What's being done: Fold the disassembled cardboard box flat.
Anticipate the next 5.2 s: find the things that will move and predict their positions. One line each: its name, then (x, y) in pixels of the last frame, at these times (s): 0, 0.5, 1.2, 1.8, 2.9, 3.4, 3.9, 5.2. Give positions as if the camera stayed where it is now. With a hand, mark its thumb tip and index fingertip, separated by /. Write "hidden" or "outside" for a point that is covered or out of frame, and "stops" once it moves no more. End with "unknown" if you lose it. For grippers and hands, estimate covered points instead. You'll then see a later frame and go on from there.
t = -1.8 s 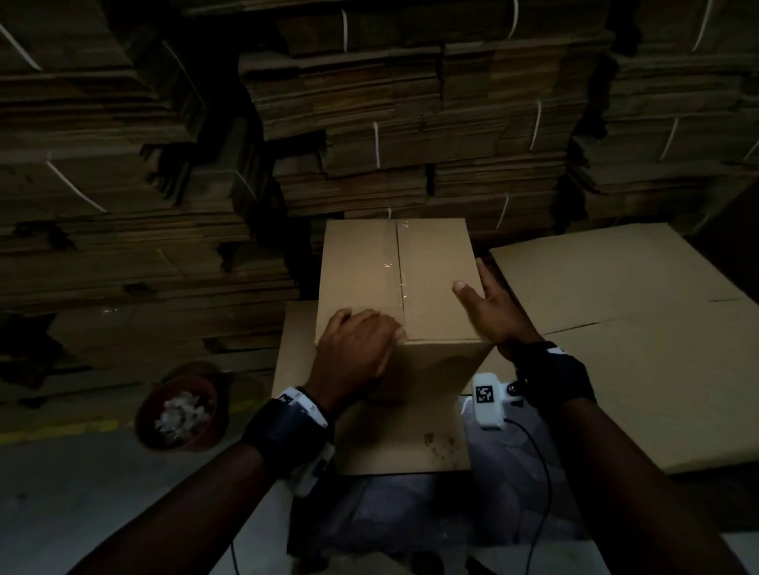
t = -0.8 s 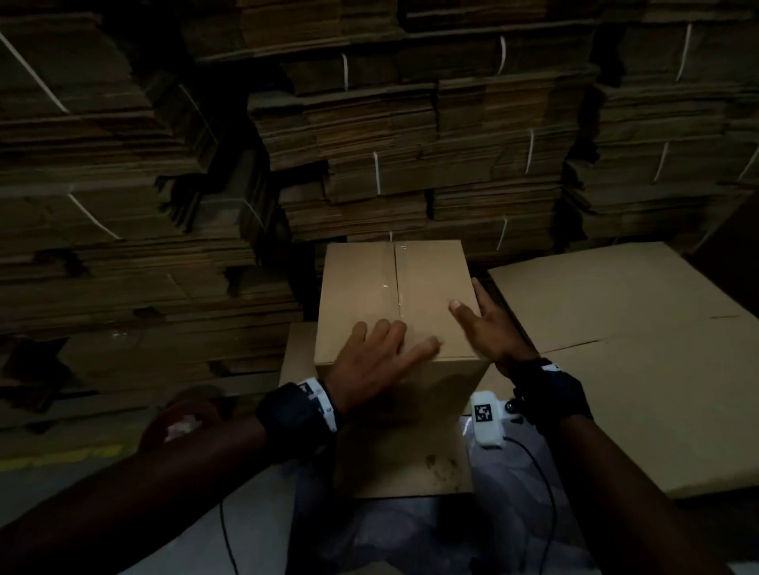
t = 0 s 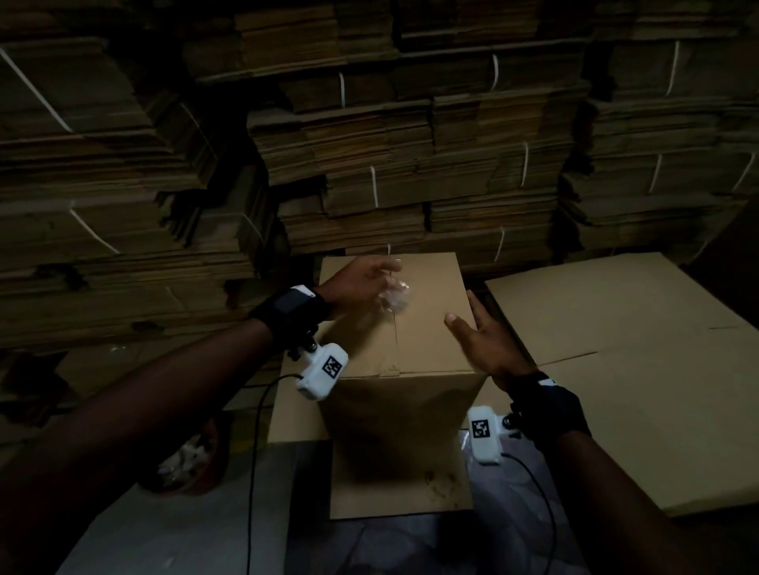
brown cardboard box: (397, 362) (395, 365) (393, 374) (392, 381) (408, 365) stops
strip of clear tape: (395, 294) (393, 275) (388, 257) (383, 255) (280, 334) (98, 493) (74, 442) hidden
left hand: (388, 284)/(397, 272) (386, 310)/(389, 308) (377, 236)/(380, 253) (389, 269)/(377, 266) (270, 299)/(278, 333) (109, 478)/(125, 476) (74, 443)/(74, 439) (183, 463)/(193, 453)
right hand: (445, 312)/(457, 287) (444, 312)/(456, 287) (443, 312)/(458, 286) (441, 314)/(455, 288) (418, 325)/(435, 306) (166, 468)/(167, 449) (98, 428)/(110, 422) (212, 433)/(239, 405)

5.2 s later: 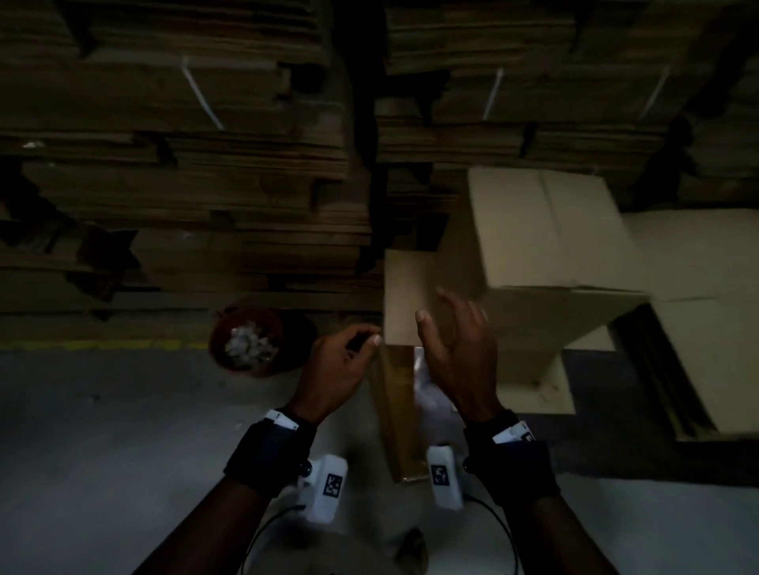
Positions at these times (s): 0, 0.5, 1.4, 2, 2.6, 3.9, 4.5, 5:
brown cardboard box: (528, 279) (572, 289) (586, 273) (542, 282) (554, 276) (598, 271) (564, 278) (576, 258)
left hand: (376, 339)/(381, 331) (564, 306)/(545, 290) (463, 241)/(463, 200) (502, 262)/(445, 241) (483, 197)/(465, 193) (584, 159)/(521, 178) (534, 293)/(462, 241) (559, 281)/(483, 249)
right hand: (425, 315)/(435, 295) (600, 296)/(628, 269) (736, 258)/outside (630, 239)/(632, 207) (634, 308)/(616, 291) (690, 220)/(672, 223) (648, 279)/(646, 257) (614, 250)/(604, 249)

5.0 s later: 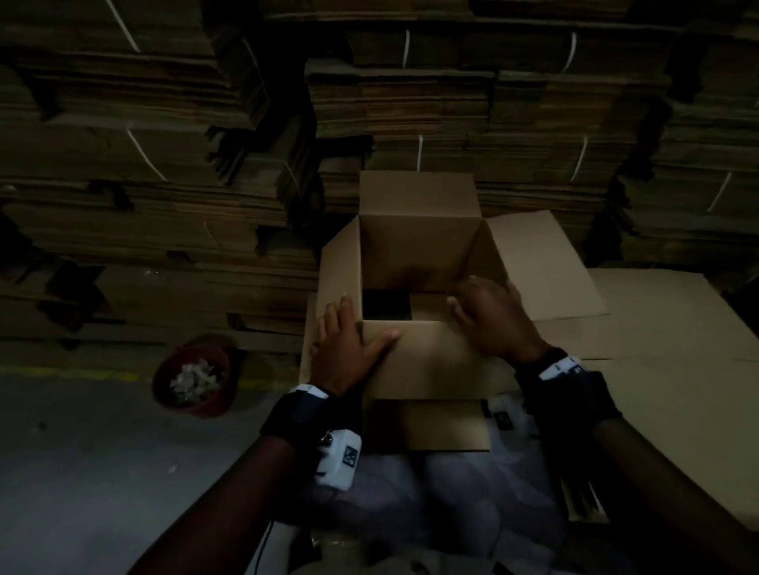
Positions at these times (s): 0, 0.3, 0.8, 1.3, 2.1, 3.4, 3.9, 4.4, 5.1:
brown cardboard box: (425, 308) (434, 303) (419, 315) (421, 323) (378, 358) (501, 356) (682, 436) (634, 393) (620, 382)
left hand: (396, 330)/(346, 296) (338, 348)/(308, 324) (379, 313)/(344, 275) (362, 289)/(339, 262) (293, 296)/(290, 277) (412, 261)/(417, 234) (633, 301)/(662, 277) (630, 283)/(611, 272) (612, 281)/(583, 277)
right hand: (453, 301)/(450, 300) (354, 333)/(367, 337) (427, 289)/(434, 305) (494, 279)/(489, 277) (393, 370)/(413, 344) (683, 453)/(705, 444) outside outside (734, 477)/outside

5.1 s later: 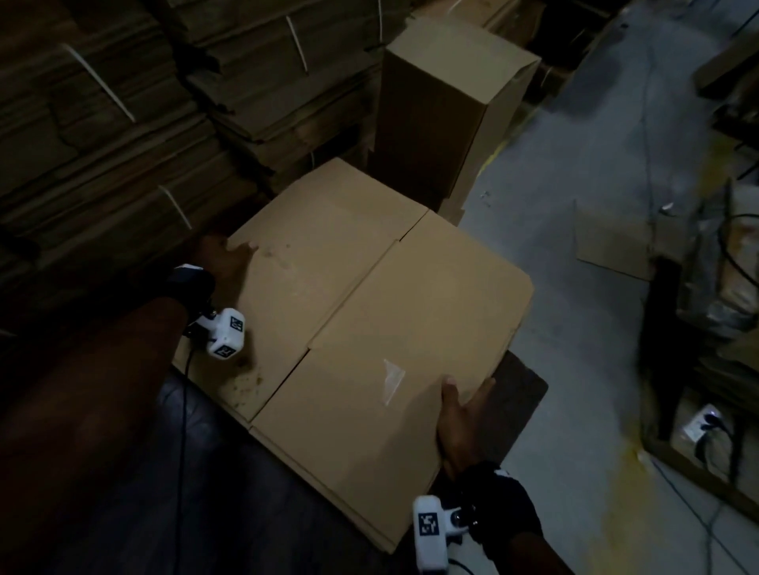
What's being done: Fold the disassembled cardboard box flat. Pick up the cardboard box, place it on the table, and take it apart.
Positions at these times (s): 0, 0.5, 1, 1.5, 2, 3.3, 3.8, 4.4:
brown cardboard box: (451, 113) (451, 113) (451, 113) (451, 113) (451, 113) (538, 127) (711, 300) outside
left hand: (260, 244)/(236, 253) (349, 302)/(338, 283) (613, 356)/(592, 349) (629, 244)/(616, 244) (588, 145)/(569, 154) (670, 103)/(621, 127) outside outside
right hand: (454, 377)/(494, 378) (484, 372)/(504, 355) (646, 341)/(654, 324) (654, 229)/(656, 217) (596, 118)/(591, 109) (621, 70)/(590, 34) outside/(731, 198) outside

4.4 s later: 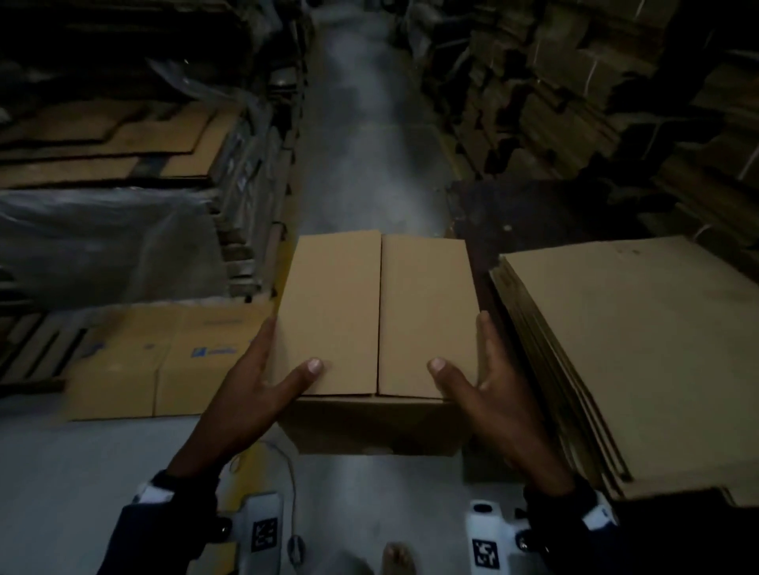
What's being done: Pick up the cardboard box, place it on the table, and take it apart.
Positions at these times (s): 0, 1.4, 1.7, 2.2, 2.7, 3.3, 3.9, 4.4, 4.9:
brown cardboard box: (379, 338) (520, 162) (545, 162) (551, 178) (550, 186) (551, 178) (553, 179) (558, 182) (552, 173)
left hand: (318, 353)/(281, 304) (498, 100)/(500, 96) (514, 88)/(526, 100) (514, 96)/(518, 110) (502, 111)/(497, 128) (514, 109)/(517, 114) (546, 118)/(558, 118) (537, 140)/(556, 137) (549, 92)/(565, 93)
right hand: (435, 357)/(483, 306) (523, 119)/(563, 115) (541, 118)/(573, 117) (559, 147)/(561, 171) (553, 184)/(586, 191) (563, 150)/(587, 152) (525, 134)/(534, 140) (543, 143)/(562, 142) (535, 135)/(572, 140)

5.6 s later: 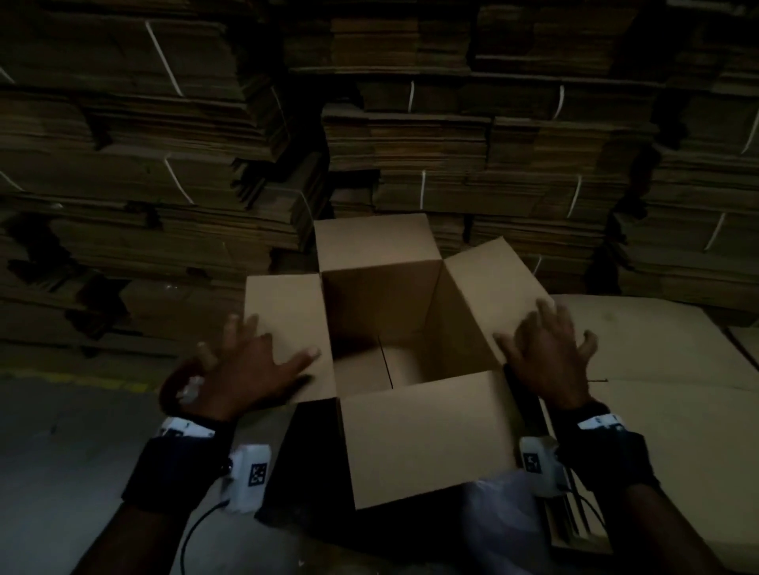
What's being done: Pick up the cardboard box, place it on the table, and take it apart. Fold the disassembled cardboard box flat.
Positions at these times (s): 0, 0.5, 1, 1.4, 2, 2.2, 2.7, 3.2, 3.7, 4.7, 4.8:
brown cardboard box: (403, 356) (401, 342) (401, 343) (388, 336) (424, 338) (433, 330) (439, 317) (447, 302) (430, 349) (409, 379) (409, 380)
left hand: (317, 349)/(272, 344) (375, 395)/(330, 347) (333, 398)/(263, 384) (382, 379)/(340, 354) (356, 380)/(317, 330) (377, 373)/(360, 355) (373, 344)/(367, 326) (360, 282)/(352, 252) (351, 264)/(353, 248) (407, 379)/(395, 367) (419, 410)/(401, 375)
right hand: (498, 335)/(519, 334) (462, 373)/(474, 328) (356, 382)/(358, 378) (396, 350)/(381, 335) (514, 308)/(511, 315) (514, 310)/(528, 291) (501, 373)/(503, 347) (537, 312)/(546, 295) (531, 295)/(507, 280) (487, 340)/(479, 320) (488, 342)/(479, 323)

